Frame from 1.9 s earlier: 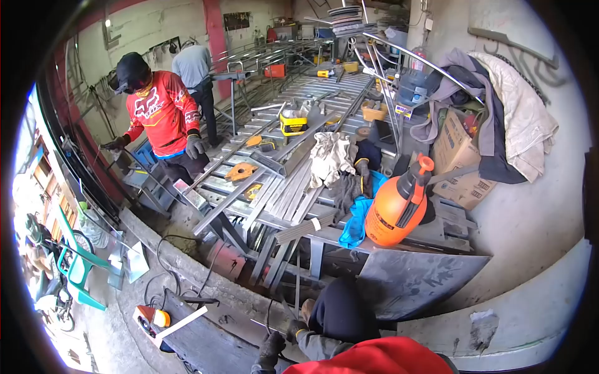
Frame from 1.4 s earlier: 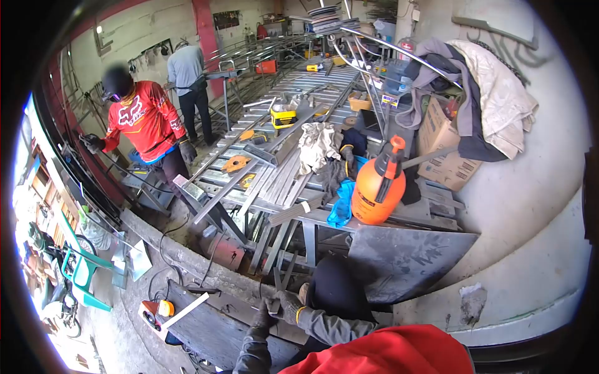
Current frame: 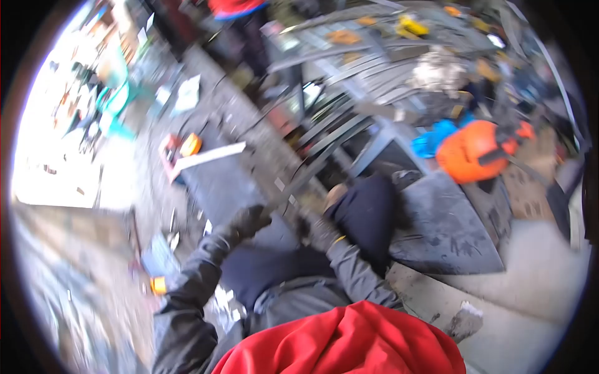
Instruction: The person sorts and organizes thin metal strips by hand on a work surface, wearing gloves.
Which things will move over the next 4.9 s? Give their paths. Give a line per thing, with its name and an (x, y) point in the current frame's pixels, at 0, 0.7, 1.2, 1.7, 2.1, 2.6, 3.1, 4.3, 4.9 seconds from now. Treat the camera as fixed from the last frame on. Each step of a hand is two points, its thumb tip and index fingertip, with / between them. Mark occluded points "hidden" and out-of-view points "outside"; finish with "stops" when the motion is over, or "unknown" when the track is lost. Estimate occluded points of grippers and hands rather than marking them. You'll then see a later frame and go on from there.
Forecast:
long flat metal strip: (307, 175) (269, 195) (263, 186) (261, 187) (264, 186) (264, 185) (258, 183) (234, 196) (250, 186)
short flat metal strip: hidden (233, 223) (229, 209) (226, 210) (231, 213) (226, 209) (231, 210) (219, 218) (222, 215)
left hand: (270, 220)/(265, 217) (194, 248)/(190, 240) (204, 223)/(200, 211) (202, 225)/(194, 219) (205, 229)/(197, 219) (201, 227)/(191, 215) (195, 232)/(192, 226) (234, 219)/(215, 207) (237, 220)/(219, 207)
right hand: (302, 207)/(297, 214) (280, 178)/(277, 180) (277, 173)/(277, 175) (270, 182)/(272, 182) (272, 200)/(272, 191) (270, 193)/(266, 184) (280, 176)/(270, 161) (276, 176)/(270, 168) (282, 170)/(279, 164)

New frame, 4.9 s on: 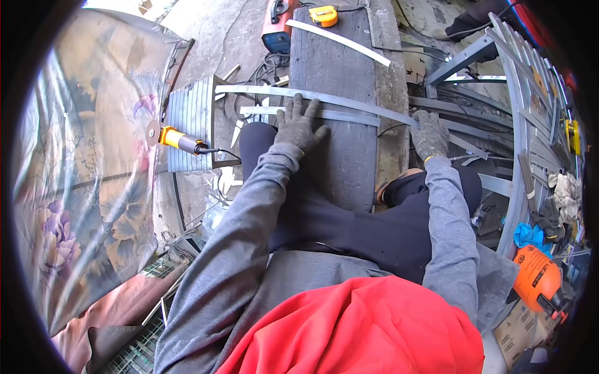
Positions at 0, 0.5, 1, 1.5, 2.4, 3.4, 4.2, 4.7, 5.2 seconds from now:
short flat metal strip: (314, 113) (320, 132) (326, 135) (328, 131) (332, 124) (335, 123) (334, 124) (330, 128) (330, 128)
left hand: (327, 132)/(316, 102) (332, 145)/(341, 133) (287, 122)/(286, 111) (261, 110)/(256, 100) (269, 111)/(268, 107) (287, 111)/(267, 107) (286, 111)/(268, 107) (286, 121)/(272, 109) (285, 119)/(273, 109)
right hand: (416, 126)/(418, 118) (412, 125)/(414, 114) (406, 125)/(407, 113) (390, 166)/(392, 151) (399, 151)/(400, 144) (395, 148)/(400, 147) (392, 148)/(399, 146) (391, 155)/(396, 151) (391, 157)/(395, 151)

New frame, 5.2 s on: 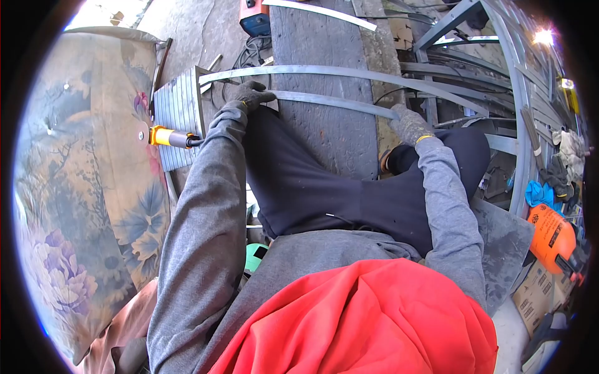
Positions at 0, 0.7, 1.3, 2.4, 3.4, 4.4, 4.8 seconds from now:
short flat metal strip: (323, 99) (324, 95) (330, 94) (381, 34) (291, 122) (333, 104) (335, 106)
left hand: (275, 96)/(261, 89) (254, 89)/(248, 90) (323, 99)/(321, 89) (371, 84)/(372, 76) (192, 78)/(199, 56) (269, 81)/(274, 84) (270, 93)/(256, 93)
right hand: (391, 122)/(394, 115) (398, 114)/(397, 108) (395, 111)/(397, 103) (422, 68)/(414, 58) (378, 188)/(382, 170) (391, 124)/(396, 119) (396, 113)/(402, 117)

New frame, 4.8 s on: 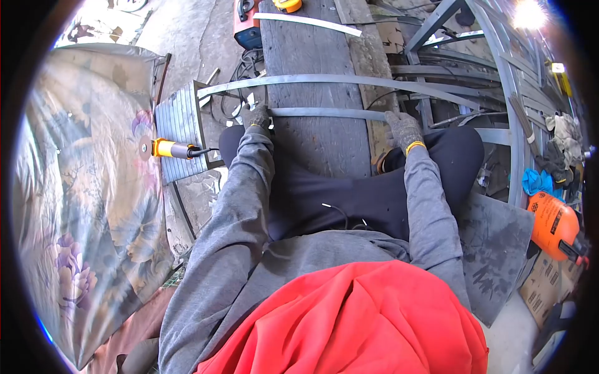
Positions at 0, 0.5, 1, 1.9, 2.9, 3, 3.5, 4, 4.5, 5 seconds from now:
long flat metal strip: (342, 79) (342, 79) (342, 79) (342, 79) (342, 79) (342, 79) (342, 79) (354, 90) (326, 88) (316, 84)
short flat metal strip: (326, 112) (328, 102) (330, 102) (335, 95) (323, 89) (322, 87) (319, 79) (305, 81) stops
left hand: (264, 104)/(251, 104) (274, 100)/(254, 95) (276, 103)/(252, 94) (328, 121)/(314, 95) (353, 94)/(338, 71) unknown
right hand: (385, 114)/(391, 118) (382, 108)/(398, 106) (374, 106)/(381, 100) (372, 111)/(384, 99) (370, 123)/(375, 116) (373, 125)/(377, 117) (408, 70)/(408, 62) (394, 59)/(389, 51) (385, 61)/(387, 62) (372, 53)/(368, 39)

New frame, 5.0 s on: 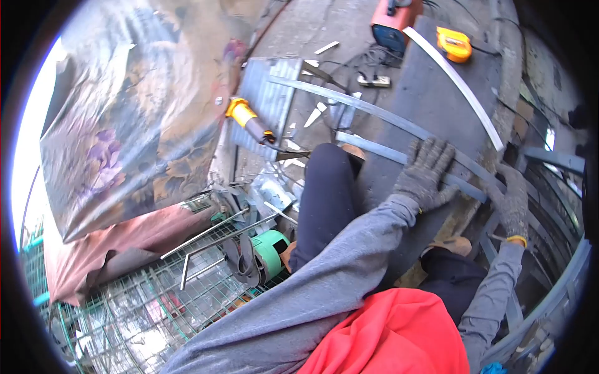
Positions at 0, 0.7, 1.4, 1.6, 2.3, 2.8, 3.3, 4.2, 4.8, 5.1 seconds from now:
short flat metal strip: (416, 163) (419, 164) (421, 164) (427, 157) (431, 149) (435, 151) (440, 156) (429, 150) stops
right hand: (494, 186)/(503, 166) (506, 187)/(510, 175) (474, 201)/(482, 189) (478, 199)/(486, 189) (480, 193)/(493, 192) (487, 192)/(495, 190) (488, 192)/(485, 194) (485, 188)/(487, 175) stops

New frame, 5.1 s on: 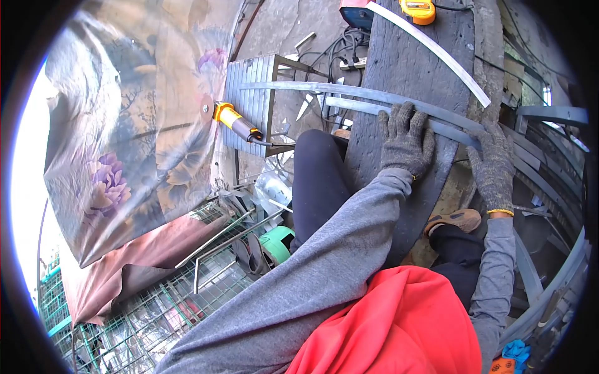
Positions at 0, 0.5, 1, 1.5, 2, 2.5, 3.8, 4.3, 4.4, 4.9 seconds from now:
long flat metal strip: (402, 101) (401, 101) (401, 101) (401, 101) (400, 101) (399, 100) (454, 113) stops
short flat metal strip: (406, 116) (405, 115) (405, 115) (404, 115) (402, 115) (403, 115) (427, 125) (416, 122) (416, 127) (425, 137)
left hand: (429, 135)/(422, 114) (429, 136)/(422, 114) (429, 135)/(422, 114) (429, 135)/(422, 113) (428, 136)/(421, 114) (429, 136)/(422, 114) (433, 136)/(427, 111) (427, 143)/(425, 109) (426, 153)/(430, 120) (419, 184)/(428, 159)
right hand: (477, 151)/(479, 134) (476, 151)/(479, 133) (476, 149)/(478, 134) (476, 150)/(478, 133) (476, 151)/(478, 133) (476, 151)/(479, 133) (413, 289)/(427, 271) outside/(460, 370) outside/(458, 373) outside

